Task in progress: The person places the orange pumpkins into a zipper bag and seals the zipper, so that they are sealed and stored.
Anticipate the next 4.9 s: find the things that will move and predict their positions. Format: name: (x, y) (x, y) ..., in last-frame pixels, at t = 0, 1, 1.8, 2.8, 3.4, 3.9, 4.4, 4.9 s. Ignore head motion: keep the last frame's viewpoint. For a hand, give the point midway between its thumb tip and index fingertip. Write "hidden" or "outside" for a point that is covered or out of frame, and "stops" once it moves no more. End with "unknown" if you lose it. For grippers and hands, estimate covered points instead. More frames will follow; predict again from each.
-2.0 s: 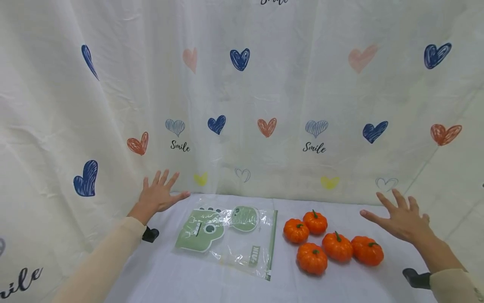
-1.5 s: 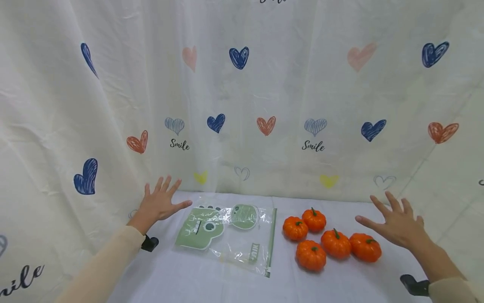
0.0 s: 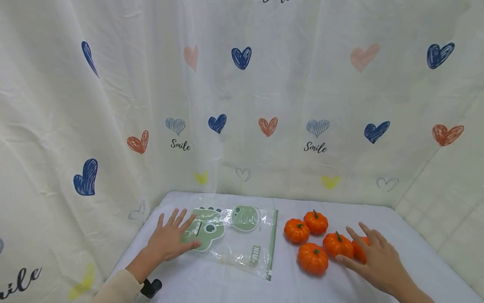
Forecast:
clear zipper bag with green dinosaur print: (228, 237) (228, 237) (228, 235) (228, 225) (226, 222) stops
small orange pumpkin: (313, 259) (313, 259) (312, 258) (307, 244) (286, 213) (278, 215) (276, 218) (273, 223)
left hand: (203, 229) (259, 239) (278, 256) (260, 254) (258, 241) (258, 245) (257, 239) (258, 233)
right hand: (350, 244) (321, 250) (314, 258) (311, 245) (292, 213) (284, 215) (281, 217) (277, 222)

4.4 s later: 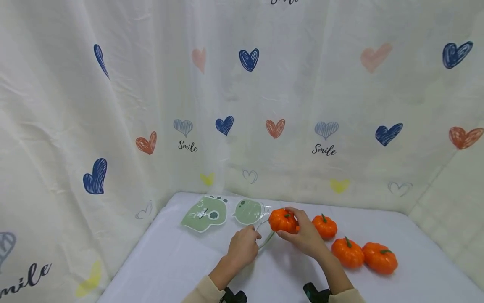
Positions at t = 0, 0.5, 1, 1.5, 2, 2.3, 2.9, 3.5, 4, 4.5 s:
clear zipper bag with green dinosaur print: (231, 225) (233, 223) (238, 220) (244, 218) stops
small orange pumpkin: (283, 221) (279, 226) (275, 232) (275, 234) (272, 236) (272, 236) (272, 236) (269, 235) (266, 233) (258, 229)
left hand: (263, 242) (264, 236) (266, 234) (269, 232) (271, 233) (273, 233) (272, 232) (271, 232) (270, 231) (264, 227)
right hand: (288, 220) (284, 225) (279, 232) (279, 233) (278, 237) (277, 237) (278, 236) (279, 237) (279, 237) (293, 225)

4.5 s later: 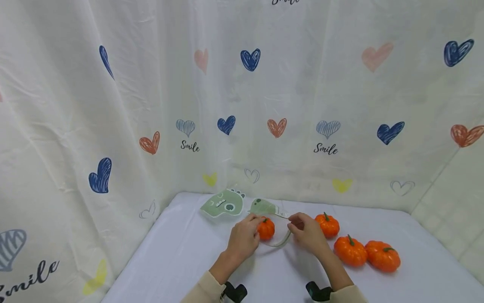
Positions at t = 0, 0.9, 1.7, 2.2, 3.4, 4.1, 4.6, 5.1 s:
small orange pumpkin: (308, 233) (306, 234) (303, 234) (304, 234) (308, 225) (304, 222) (295, 225) (289, 229)
right hand: (296, 224) (314, 222) (310, 230) (309, 232) (313, 223) (309, 220) (301, 224) (294, 228)

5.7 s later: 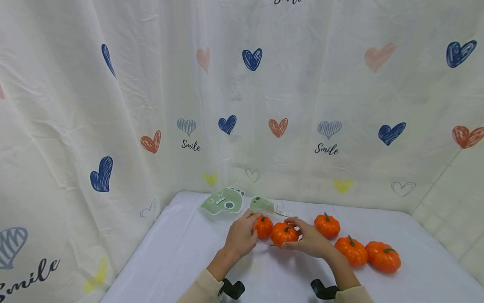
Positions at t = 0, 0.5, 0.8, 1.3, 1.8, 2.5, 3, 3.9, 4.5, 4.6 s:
clear zipper bag with green dinosaur print: (246, 214) (248, 214) (248, 213) (251, 212) stops
small orange pumpkin: (284, 235) (282, 237) (280, 238) (279, 237) (277, 235) (273, 236) (271, 236) (265, 231) stops
left hand: (266, 223) (269, 225) (271, 227) (274, 228) (277, 229) (279, 230) (276, 228) (269, 224) stops
right hand: (290, 234) (287, 237) (286, 238) (284, 236) (283, 233) (282, 235) (283, 238) (311, 222) (348, 223) (352, 226)

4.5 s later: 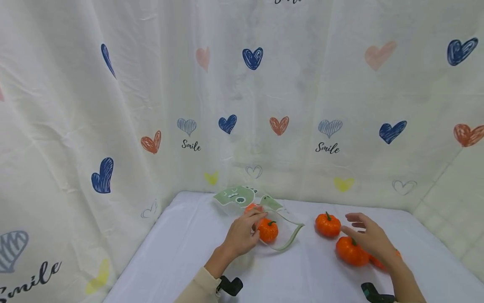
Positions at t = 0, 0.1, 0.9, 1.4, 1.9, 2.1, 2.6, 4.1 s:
small orange pumpkin: (351, 252) (351, 252) (343, 250) (341, 250) (341, 250) (341, 251) (338, 251) (305, 224)
right hand: (349, 222) (353, 225) (349, 243) (346, 248) (347, 250) (347, 250) (345, 250) (312, 223)

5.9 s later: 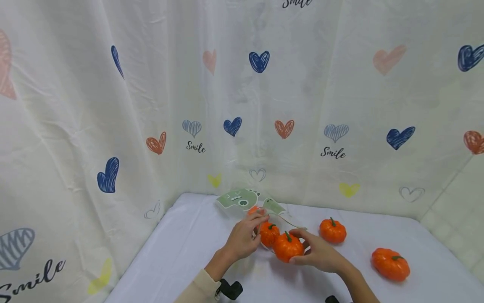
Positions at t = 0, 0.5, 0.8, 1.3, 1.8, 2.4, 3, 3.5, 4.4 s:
small orange pumpkin: (288, 247) (285, 246) (282, 245) (279, 245) (278, 245) (275, 244) (273, 244) (271, 242) (270, 240)
right hand: (295, 246) (292, 245) (291, 245) (288, 245) (286, 246) (287, 247) (285, 247) (284, 248) (291, 250)

